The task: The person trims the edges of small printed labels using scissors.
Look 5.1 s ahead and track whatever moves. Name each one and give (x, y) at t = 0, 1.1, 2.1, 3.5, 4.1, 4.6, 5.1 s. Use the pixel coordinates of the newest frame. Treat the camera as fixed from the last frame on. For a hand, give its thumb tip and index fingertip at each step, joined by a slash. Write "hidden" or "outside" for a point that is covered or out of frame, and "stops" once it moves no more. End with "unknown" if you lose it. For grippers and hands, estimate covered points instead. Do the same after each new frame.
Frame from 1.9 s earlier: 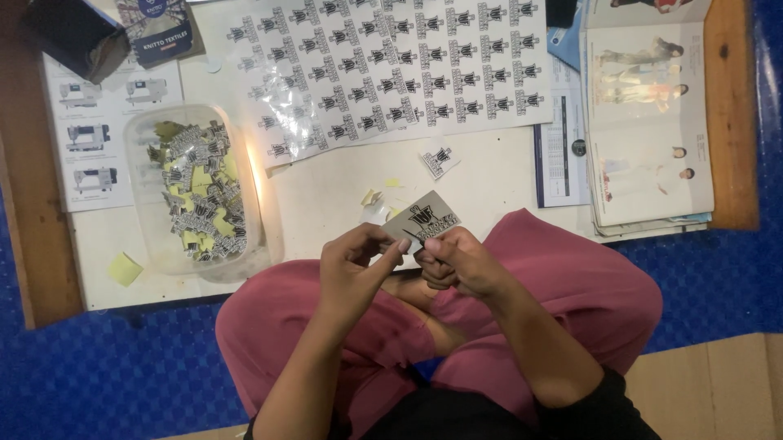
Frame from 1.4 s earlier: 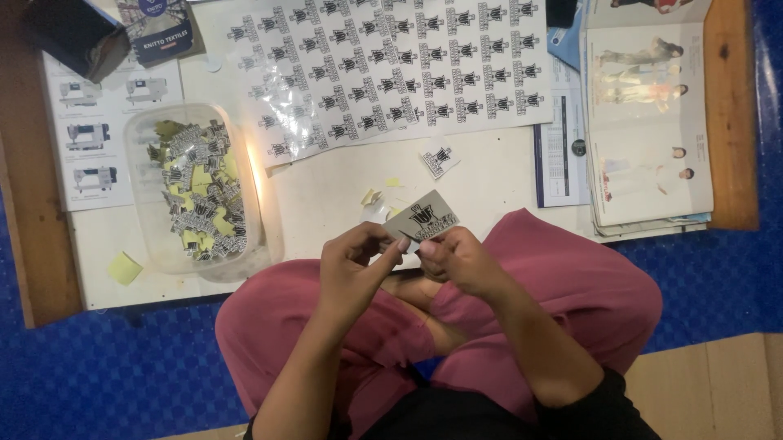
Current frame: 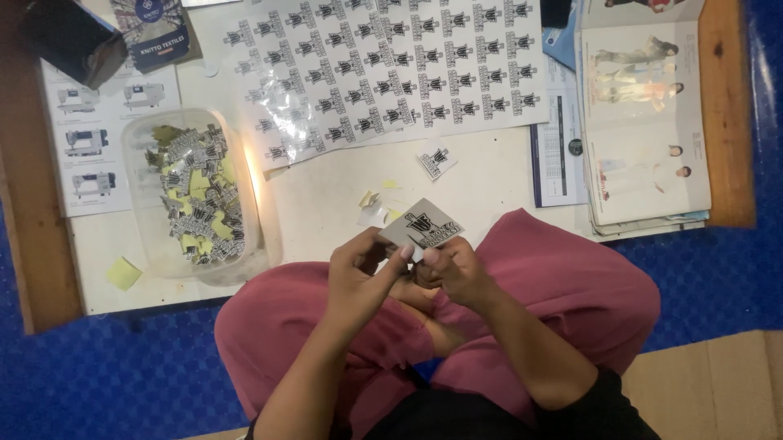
small grey label with black logo: (420, 227) (412, 226) (411, 225) (416, 231) (410, 242) (410, 239) (406, 236)
right hand: (425, 250)/(440, 278) (440, 234)/(447, 274) (423, 248)/(421, 266) (428, 257)/(410, 248) (411, 259)/(396, 257) (415, 261)/(397, 250) (418, 259)/(402, 236)

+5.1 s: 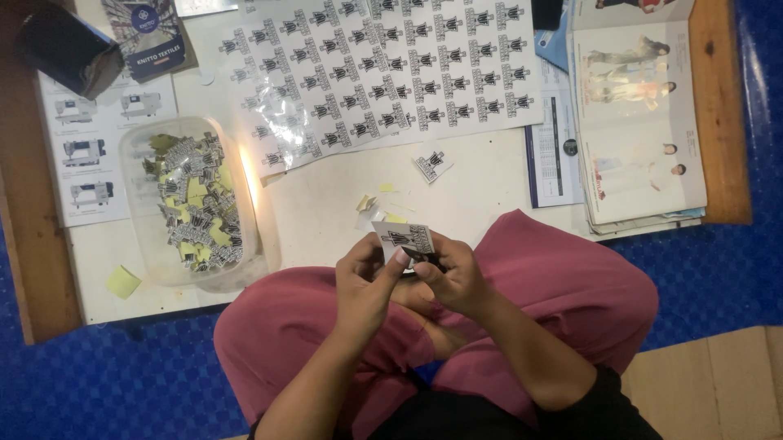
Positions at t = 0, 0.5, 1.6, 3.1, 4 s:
small grey label with black logo: (403, 240) (402, 237) (404, 236) (408, 237) (379, 233)
left hand: (410, 248)/(408, 244) (413, 249)/(410, 243) (416, 250)/(411, 247) (406, 254)/(397, 255) (376, 253)/(367, 252)
right hand: (415, 262)/(398, 240) (418, 256)/(398, 240) (419, 256)/(403, 247) (424, 245)/(424, 267) (427, 276)/(421, 268)

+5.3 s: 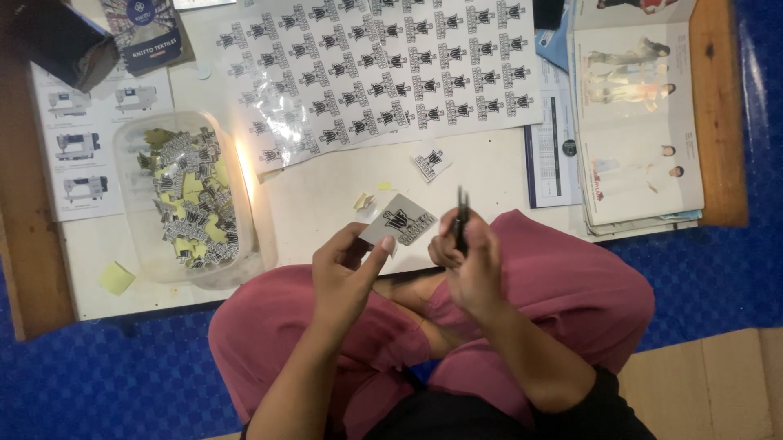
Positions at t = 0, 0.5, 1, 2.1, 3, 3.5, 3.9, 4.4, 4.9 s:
small grey label with black logo: (398, 221) (381, 211) (402, 225) (402, 244) (403, 246) (398, 227) (400, 229) (348, 206) (378, 218)
small black scissors: (461, 222) (407, 244) (412, 242) (420, 253) (421, 252) (418, 259) (412, 248) (436, 225) (399, 247)
left hand: (391, 241)/(386, 239) (377, 233)/(372, 233) (394, 242)/(387, 241) (397, 253)/(390, 253) (396, 256)/(389, 256) (387, 248)/(379, 251) (391, 247)/(381, 249) (343, 224)/(337, 229) (376, 238)/(367, 239)
right hand: (476, 216)/(441, 235) (412, 237)/(411, 272) (412, 234)/(418, 269) (397, 253)/(411, 263) (397, 257)/(423, 273) (413, 249)/(405, 270) (414, 246)/(416, 274) (443, 214)/(421, 237) (406, 248)/(408, 278)

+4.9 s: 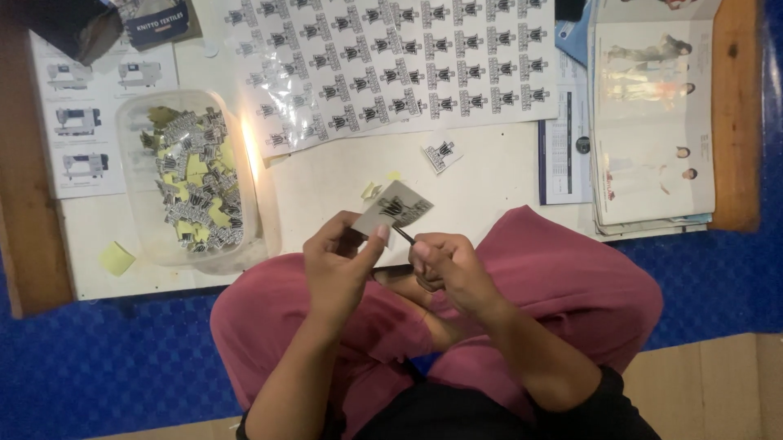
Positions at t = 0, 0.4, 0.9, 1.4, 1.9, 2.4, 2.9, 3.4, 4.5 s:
small grey label with black logo: (391, 209) (418, 222) (418, 226) (416, 240) (420, 245) (422, 230) (419, 230) (418, 231) (416, 239)
small black scissors: (410, 240) (428, 244) (425, 245) (435, 247) (436, 253) (427, 251) (423, 249) (423, 247) (430, 247)
left hand: (388, 229)/(379, 230) (411, 240)/(400, 241) (409, 241)/(400, 244) (414, 251)/(403, 253) (414, 254)/(405, 255) (415, 247)/(406, 248) (410, 248)/(401, 249) stops
right hand: (418, 241)/(418, 271) (428, 231)/(432, 269) (425, 232)/(441, 266) (413, 244)/(433, 269) (415, 251)/(439, 269) (432, 236)/(440, 269) (422, 236)/(436, 258) (419, 239)/(431, 263) (413, 247)/(427, 265)

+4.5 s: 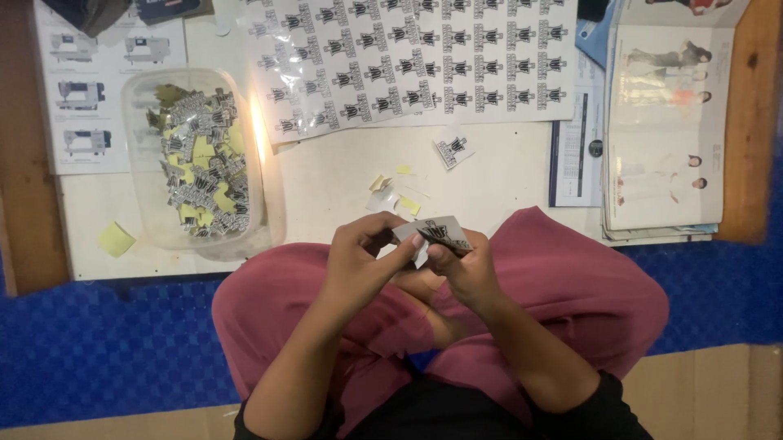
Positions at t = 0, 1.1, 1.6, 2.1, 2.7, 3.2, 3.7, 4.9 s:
small grey label with black logo: (431, 233) (431, 231) (419, 217) (427, 223) (427, 236) stops
small black scissors: (442, 243) (436, 241) (424, 238) (427, 242) (438, 242) (438, 244) (432, 241) (432, 241)
left hand: (419, 240)/(413, 239) (417, 240)/(411, 239) (406, 230)/(400, 232) (417, 236)/(411, 237) stops

